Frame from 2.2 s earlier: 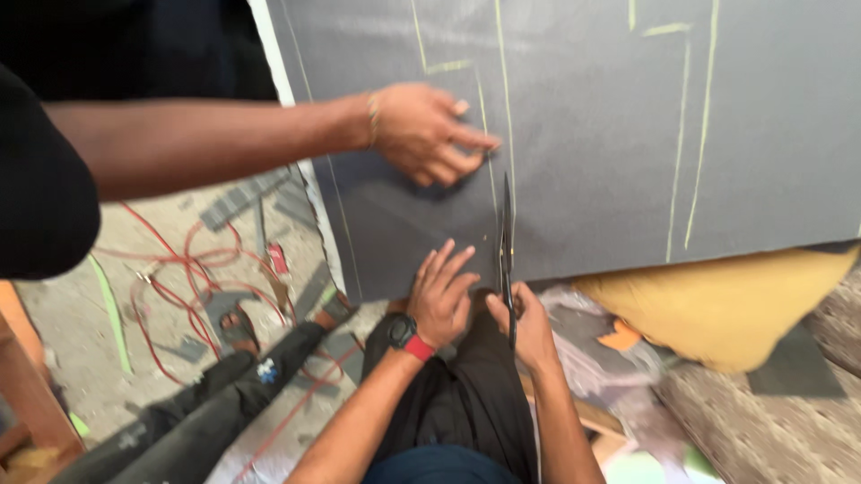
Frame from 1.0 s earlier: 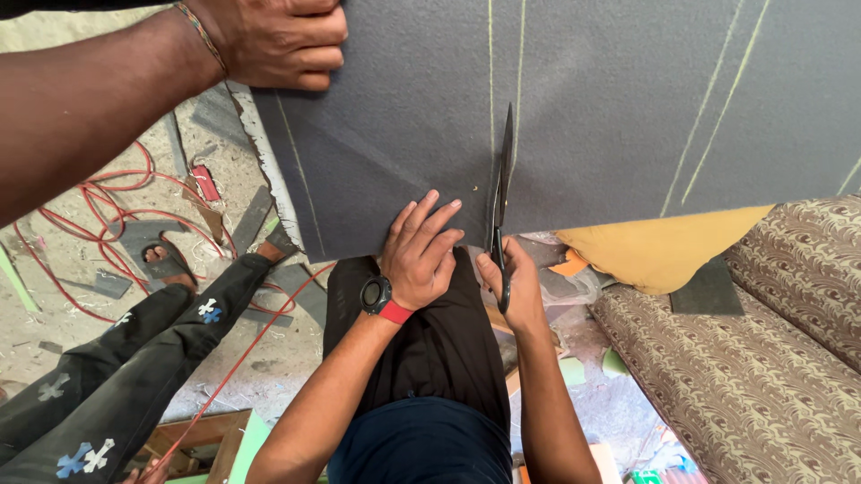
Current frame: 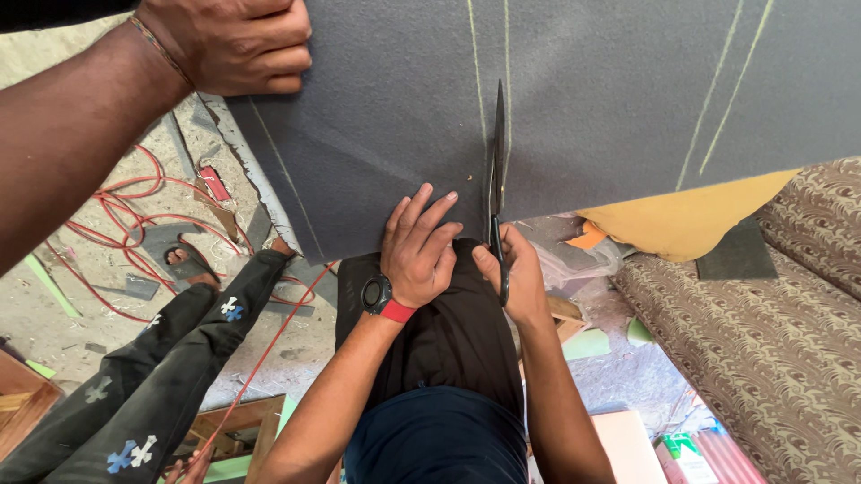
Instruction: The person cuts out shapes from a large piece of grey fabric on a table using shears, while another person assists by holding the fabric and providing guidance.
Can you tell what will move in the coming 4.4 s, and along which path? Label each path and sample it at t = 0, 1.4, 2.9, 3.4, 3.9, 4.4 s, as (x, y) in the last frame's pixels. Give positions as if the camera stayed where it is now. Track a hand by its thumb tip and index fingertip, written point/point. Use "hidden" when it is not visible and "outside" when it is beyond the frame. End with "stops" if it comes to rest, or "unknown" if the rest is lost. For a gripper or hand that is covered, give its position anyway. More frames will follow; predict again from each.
large black-handled shears: (496, 195) (493, 173) (500, 98) (498, 66) (505, 57) (499, 42)
left hand: (445, 240)/(456, 228) (443, 237)/(456, 227) (444, 241)/(454, 233) (444, 240)/(452, 229) (472, 172)/(486, 128) (471, 188)/(484, 133)
right hand: (475, 249)/(484, 248) (470, 233)/(486, 239) (476, 167)/(497, 178) (475, 137)/(495, 150) (485, 135)/(495, 148) (478, 117)/(490, 128)

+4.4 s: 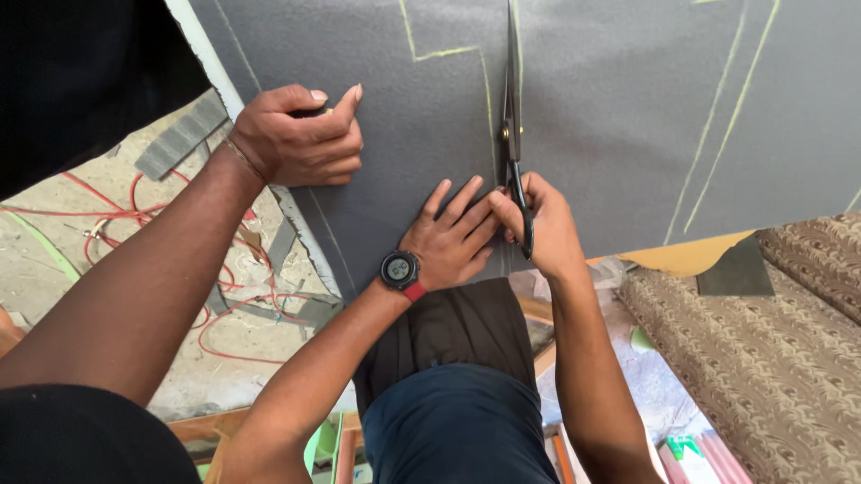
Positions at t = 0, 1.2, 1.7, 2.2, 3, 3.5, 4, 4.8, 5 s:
large black-handled shears: (513, 137) (511, 87) (513, 58) (509, 26) outside outside outside outside outside
left hand: (488, 249)/(500, 208) (482, 238)/(502, 201) (481, 238)/(499, 203) (479, 239)/(496, 205) (477, 242)/(495, 208) (477, 245)/(495, 209) (478, 250)/(494, 212) (476, 248)/(492, 211) (487, 227)/(494, 201)
right hand: (495, 197)/(505, 204) (489, 154)/(507, 164) (488, 129)/(508, 141) (484, 98)/(502, 111) (480, 29)/(498, 52) outside/(493, 17) outside outside outside

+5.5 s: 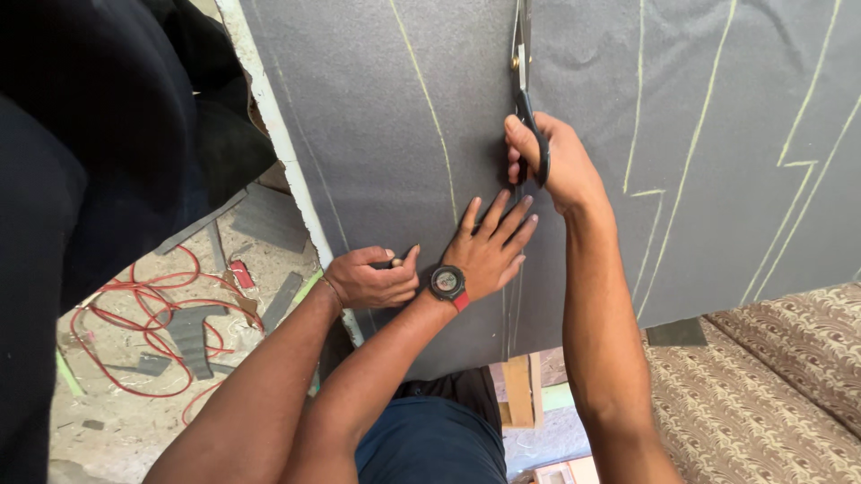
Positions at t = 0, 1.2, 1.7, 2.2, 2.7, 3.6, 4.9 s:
large black-handled shears: (522, 75) (521, 5) outside outside outside outside (602, 318)
left hand: (522, 259)/(534, 218) (519, 257)/(530, 214) (519, 257)/(531, 215) (519, 256)/(531, 215) (519, 258)/(531, 217) (509, 262)/(513, 224) (566, 328)/(586, 291)
right hand: (508, 121)/(512, 146) (505, 48)/(516, 80) (500, 15)/(514, 55) outside/(509, 21) outside/(515, 8) outside/(481, 3) (580, 349)/(571, 353)

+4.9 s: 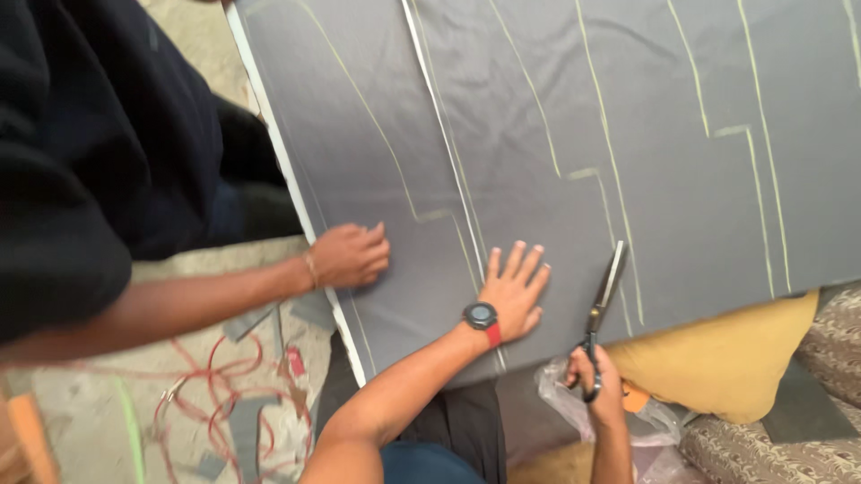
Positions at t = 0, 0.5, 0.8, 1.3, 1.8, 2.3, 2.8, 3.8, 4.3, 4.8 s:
large black-handled shears: (596, 316) (617, 364) (573, 372) (537, 259) (543, 188) (536, 173) (536, 175) (523, 176) (525, 175) (515, 176)
left hand: (539, 311)/(545, 265) (553, 381)/(552, 333) (526, 389)/(515, 348) (506, 293)/(480, 264) (517, 245)/(479, 228) (520, 243)/(481, 227) stops
right hand: (579, 353)/(574, 361) (605, 405)/(606, 410) (571, 418)/(577, 421) (565, 298)/(586, 296) (582, 202)/(608, 180) (578, 186)/(597, 166) (578, 192)/(587, 174) (563, 193)/(568, 174) (566, 190)/(572, 169) (554, 192)/(561, 171)

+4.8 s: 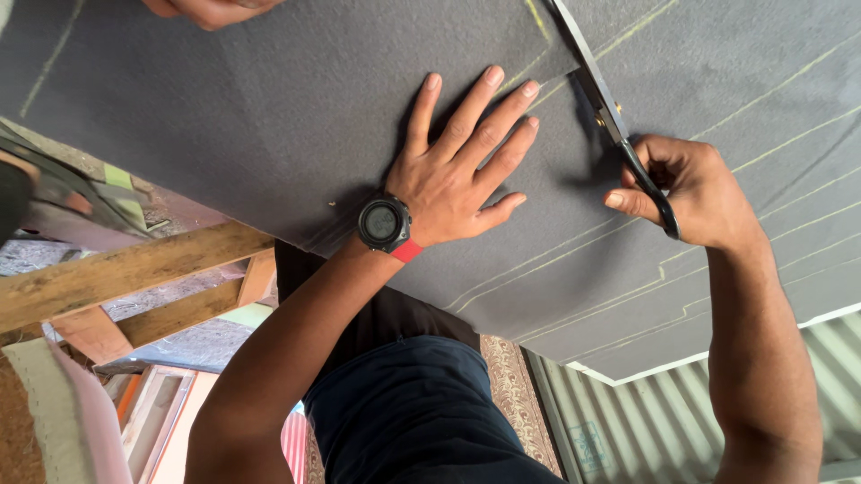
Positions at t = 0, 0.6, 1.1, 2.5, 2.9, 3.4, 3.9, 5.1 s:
large black-handled shears: (609, 117) (603, 105) (598, 99) (596, 88) (595, 90) (596, 87) (558, 181) (396, 100)
right hand: (607, 203)/(635, 190) (601, 195)/(631, 181) (599, 189)/(629, 177) (598, 181)/(629, 168) (596, 180)/(632, 170) (598, 182)/(629, 168) (568, 258)/(557, 245) (306, 138)/(329, 173)

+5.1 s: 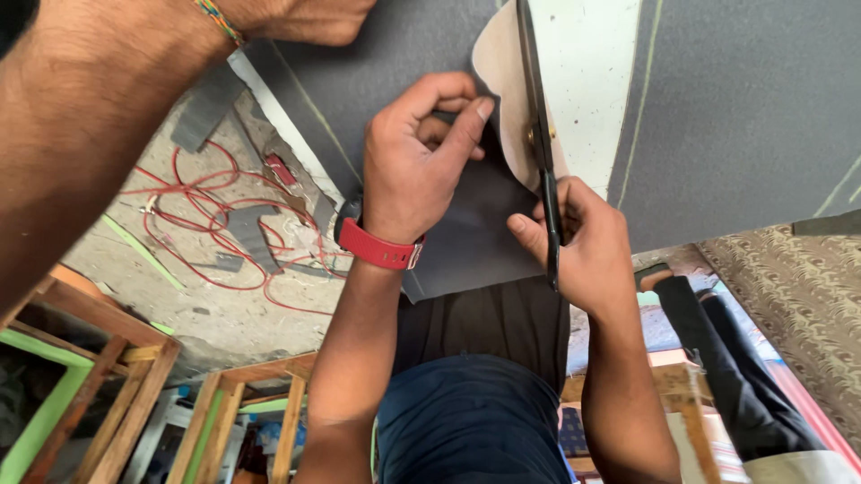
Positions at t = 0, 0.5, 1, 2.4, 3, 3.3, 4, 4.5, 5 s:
large black-handled shears: (542, 138) (561, 145) (541, 139) (550, 162) (565, 183) (570, 178) (542, 69) (533, 47) (530, 9)
right hand: (510, 223)/(544, 223) (524, 220)/(582, 232) (499, 206)/(553, 212) (506, 190)/(546, 198) (522, 176)/(541, 170) (523, 171)/(546, 174) (516, 164)/(539, 167) (510, 145)/(534, 148) (505, 117)/(532, 125)

